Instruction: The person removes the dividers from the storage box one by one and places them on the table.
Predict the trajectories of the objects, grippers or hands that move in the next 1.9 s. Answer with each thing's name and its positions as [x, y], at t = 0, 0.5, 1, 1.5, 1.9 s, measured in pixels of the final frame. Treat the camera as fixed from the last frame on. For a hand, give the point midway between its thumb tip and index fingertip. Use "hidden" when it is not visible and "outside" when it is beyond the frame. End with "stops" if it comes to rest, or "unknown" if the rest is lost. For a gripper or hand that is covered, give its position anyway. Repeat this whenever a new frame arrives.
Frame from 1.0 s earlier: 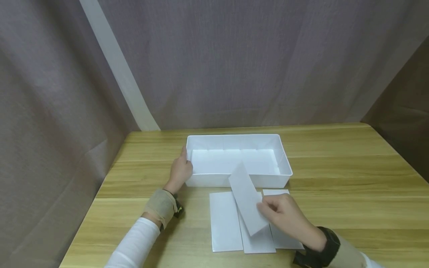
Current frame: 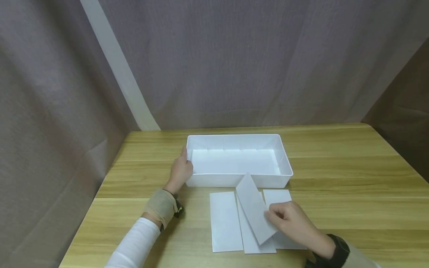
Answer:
white rectangular divider: [256, 209] [259, 209] [264, 213] [271, 212] [277, 212]
right hand: [279, 217] [282, 216] [287, 220] [293, 219] [298, 219]

